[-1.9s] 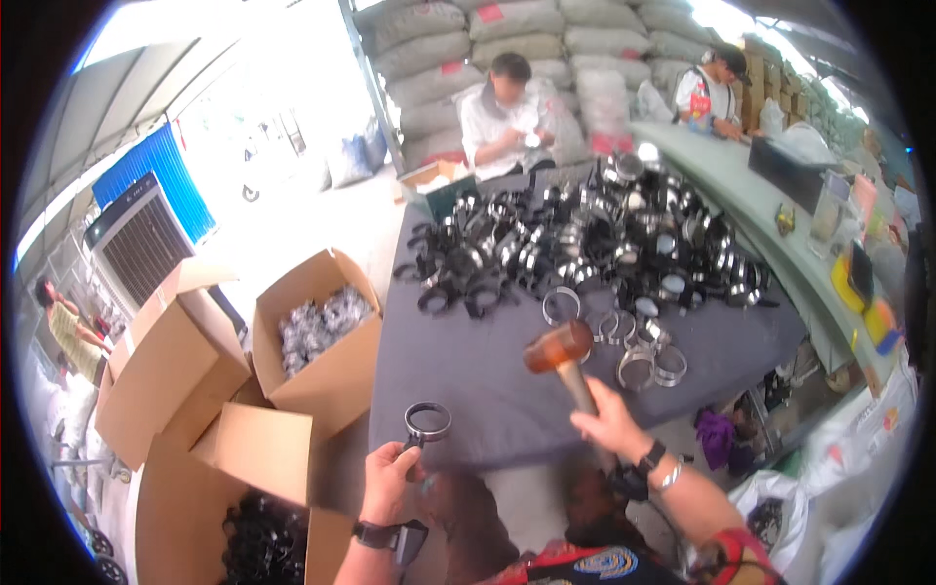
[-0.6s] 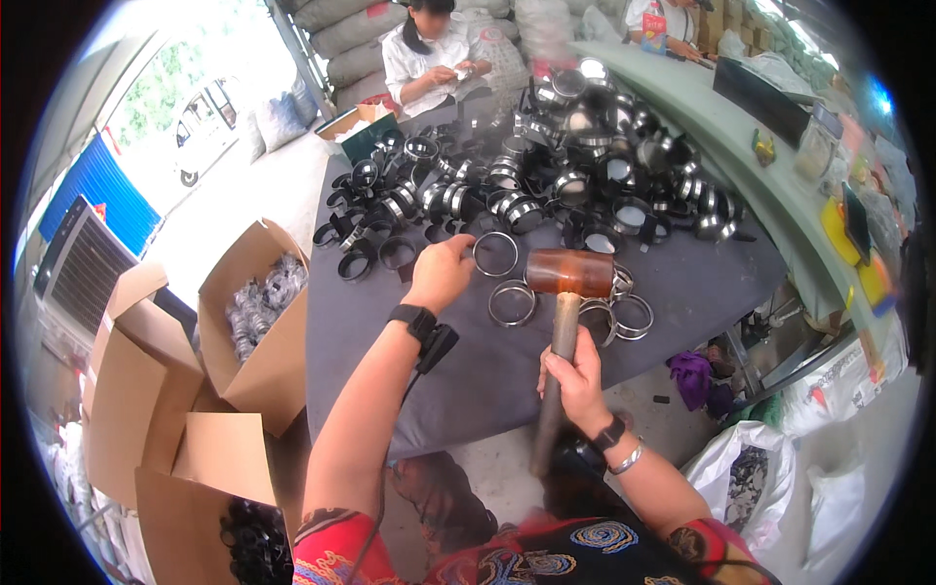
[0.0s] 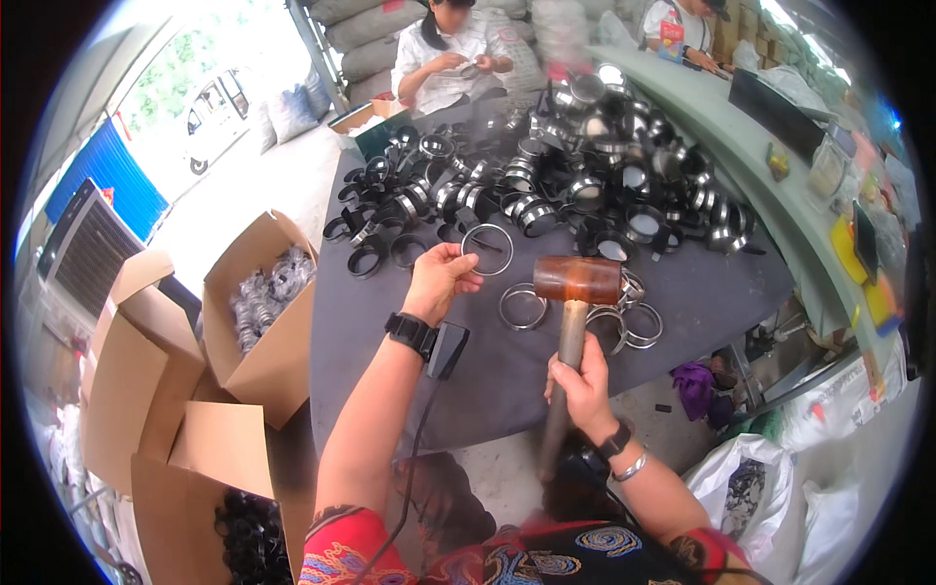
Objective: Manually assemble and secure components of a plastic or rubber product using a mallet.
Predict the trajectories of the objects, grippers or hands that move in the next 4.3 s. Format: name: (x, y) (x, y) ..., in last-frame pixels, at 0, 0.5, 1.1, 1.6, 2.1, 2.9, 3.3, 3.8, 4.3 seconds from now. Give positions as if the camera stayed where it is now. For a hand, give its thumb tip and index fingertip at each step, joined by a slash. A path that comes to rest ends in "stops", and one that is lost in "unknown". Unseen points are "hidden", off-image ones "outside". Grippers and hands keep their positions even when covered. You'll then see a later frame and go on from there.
amber-headed mallet with wooden handle: (573, 317) (588, 321) (576, 317) (565, 320) (562, 316) (555, 322) (555, 315) (551, 313) (529, 309)
black holder with silver rim: (487, 250) (450, 325) (436, 353) (426, 358) (424, 367) (374, 431) (370, 413) stops
left hand: (474, 256)/(470, 252) (438, 331)/(434, 324) (423, 357)/(411, 345) (391, 340)/(403, 314) (396, 391)/(388, 376) (378, 467)/(386, 473) (381, 445)/(389, 453) stops
right hand: (556, 364)/(562, 334) (573, 352)/(574, 324) (560, 359)/(566, 334) (551, 367)/(556, 336) (548, 360)/(550, 334) (545, 360)/(548, 331) (542, 355)/(546, 324) (542, 354)/(544, 322) (525, 360)/(526, 319)

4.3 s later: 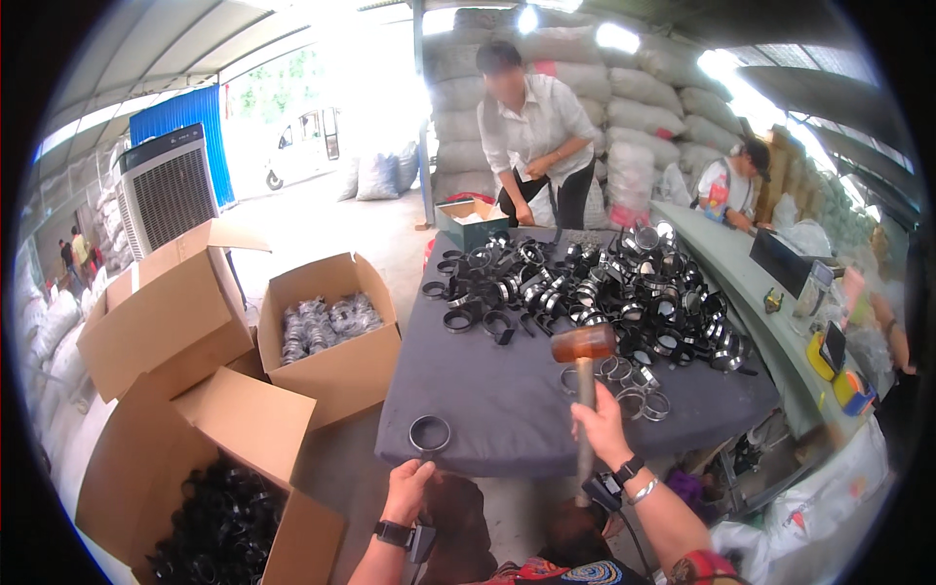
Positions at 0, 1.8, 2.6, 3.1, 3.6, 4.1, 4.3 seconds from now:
amber-headed mallet with wooden handle: (585, 374) (427, 451) (459, 401) (536, 403) (592, 393) stops
black holder with silver rim: (430, 433) (441, 433) (434, 438) (425, 435) (479, 264) (491, 251) (491, 251)
black holder with silver rim: (496, 323) (496, 323) (496, 323) (496, 323) (496, 323) (501, 324) (499, 343)
left hand: (431, 465)/(434, 473) (438, 471)/(441, 482) (435, 469)/(439, 478) (427, 461)/(430, 470) (476, 264)/(480, 275) (493, 353)/(485, 347) (478, 349)/(479, 358)
right hand: (575, 409)/(579, 383) (466, 477)/(428, 441) (470, 429)/(458, 386) (538, 438)/(545, 397) (582, 427)/(584, 405) stops

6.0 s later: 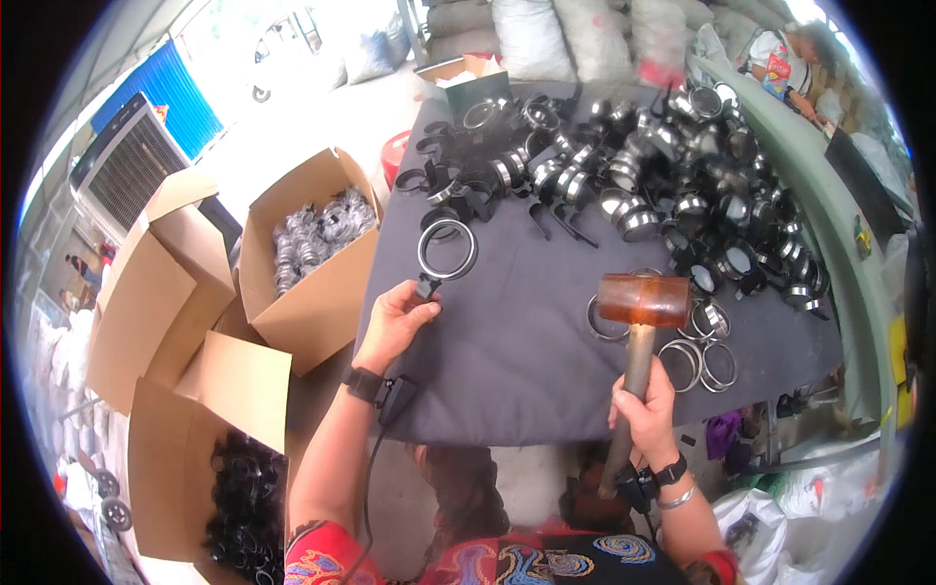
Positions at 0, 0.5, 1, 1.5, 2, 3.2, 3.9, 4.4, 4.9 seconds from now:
amber-headed mallet with wooden handle: (641, 339) (641, 343) (636, 343) (695, 367) (775, 411) hidden hidden hidden hidden
black holder with silver rim: (446, 249) (509, 200) (509, 200) (509, 200) (509, 200) hidden hidden hidden hidden
silver metal ring: (608, 317) (608, 317) (608, 317) (614, 314) (594, 315) (589, 324) stops
left hand: (438, 301)/(435, 294) (471, 230)/(431, 191) (476, 244)/(453, 203) (572, 354)/(571, 314) (581, 337)/(578, 333) (325, 433)/(320, 423) (300, 469)/(300, 466) (270, 477)/(270, 473) (264, 489)/(263, 487)
right hand: (620, 391)/(627, 354) (618, 393)/(627, 354) (613, 391)/(625, 353) (659, 419)/(676, 378) (750, 433)/(755, 421) (744, 278)/(753, 254) (789, 352)/(805, 337) (584, 467)/(582, 455) (582, 436)/(578, 439)

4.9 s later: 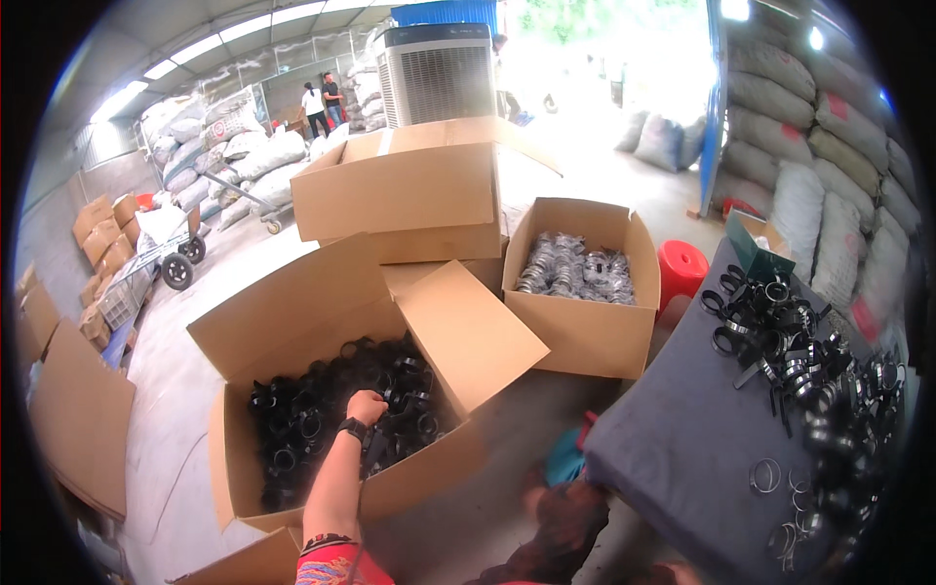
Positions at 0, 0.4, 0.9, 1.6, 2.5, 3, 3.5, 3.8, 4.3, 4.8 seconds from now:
bunch of black plastic holders: hidden hidden hidden hidden (397, 393) (396, 396) (389, 395) (388, 399) (387, 381) (573, 307)
left hand: (386, 407)/(383, 404) (385, 410)/(382, 402) (412, 412)/(407, 383) (413, 403)/(417, 392) (411, 413)/(413, 396) (412, 414)/(412, 401) (414, 413)/(416, 404) (409, 413)/(415, 404) (379, 383)/(387, 372) (568, 308)/(584, 302)
right hand: (667, 560)/(658, 561) (668, 568)/(666, 566) (672, 568)/(668, 574) (661, 556)/(656, 564) (649, 454)/(642, 459) (645, 443)/(638, 449) (637, 420)/(629, 427) (642, 440)/(631, 446) (647, 537)/(635, 545) (691, 522)/(702, 503)

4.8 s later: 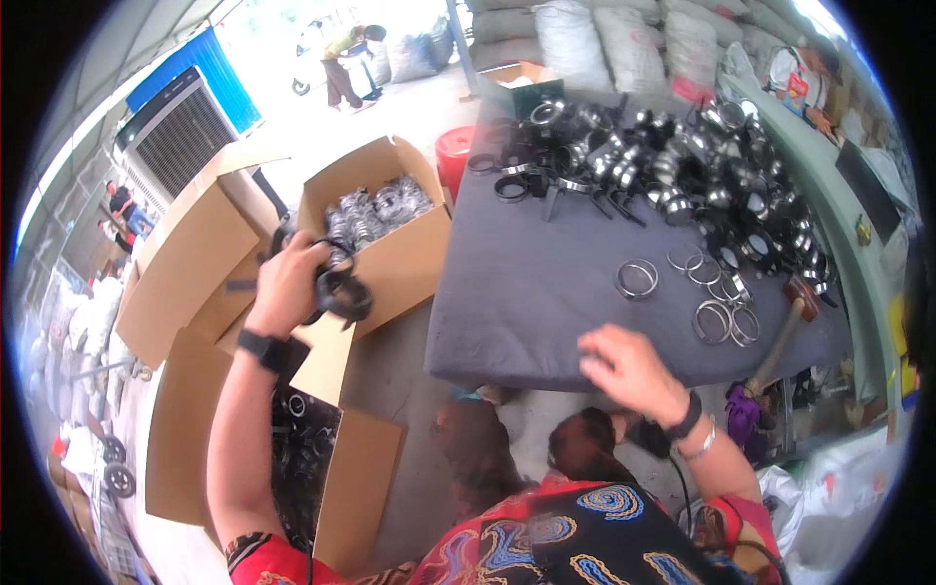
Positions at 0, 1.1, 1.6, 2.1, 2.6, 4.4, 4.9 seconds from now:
bunch of black plastic holders: (319, 275) (577, 242) stops
black plastic ring holder: (344, 297) (607, 276) (620, 260) (567, 346) (554, 344) (531, 314) (528, 338)
silver metal ring: hidden hidden hidden hidden hidden (559, 377) (585, 344)
left hand: (320, 278)/(328, 263) (506, 254)/(519, 232) (581, 278)/(573, 233) (541, 368)/(541, 382) (545, 372)/(544, 386) (525, 371)/(518, 369) (504, 364)/(512, 380)
right hand: (587, 371)/(585, 347) (630, 287)/(629, 264) (623, 288)/(641, 245) (619, 332)/(627, 297) (675, 272)/(674, 271) (598, 341)/(590, 345) (609, 358)/(605, 349)

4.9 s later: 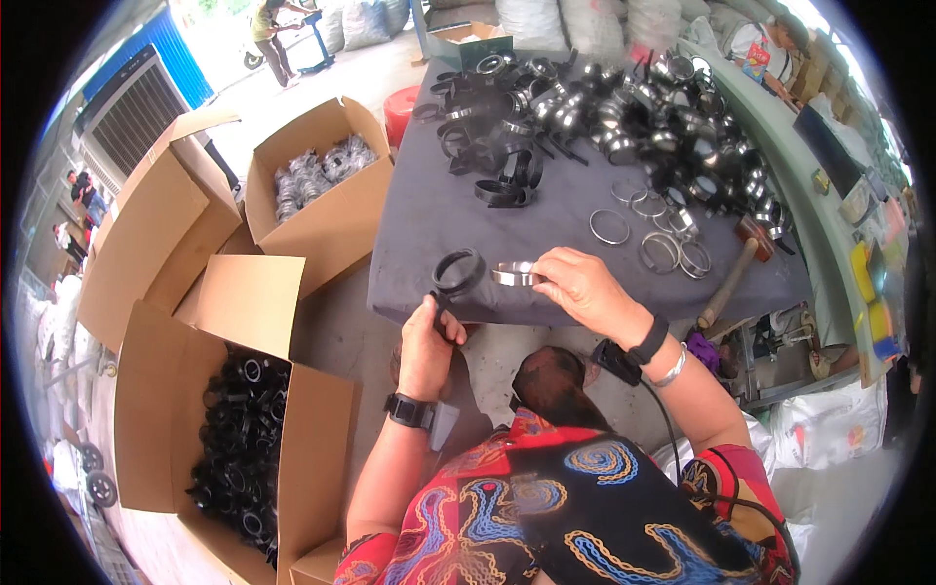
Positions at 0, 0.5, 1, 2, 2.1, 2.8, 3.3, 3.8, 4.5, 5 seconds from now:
silver metal ring: (610, 227) (610, 227) (610, 227) (610, 227) (610, 227) (610, 227) (610, 227) (610, 227) (639, 241) (613, 268)
black plastic ring holder: (458, 272) (477, 283) (473, 285) hidden hidden (461, 196) (480, 212) stops
silver metal ring: (516, 273) (548, 258) (482, 277) hidden hidden (463, 193) (483, 208) stops
black plastic ring holder: hidden hidden hidden hidden hidden (515, 146) (548, 232) (516, 289) (534, 288) (526, 285)
left hand: (434, 300)/(444, 316) (458, 309)/(462, 327) (468, 312)/(473, 327) (463, 323)/(471, 335) (462, 322)/(470, 334) (446, 214)/(428, 221) (518, 258)/(509, 265) (493, 320)/(498, 336) (520, 313)/(521, 331) (514, 308)/(514, 330)
right hand: (542, 285)/(537, 276) (545, 274)/(557, 240) (509, 306)/(479, 258) (437, 299)/(435, 264) (436, 296)/(434, 261) (530, 133)/(526, 133) (569, 205)/(556, 211) (561, 282)/(550, 286) (628, 248)/(651, 225) (628, 288)/(601, 252)

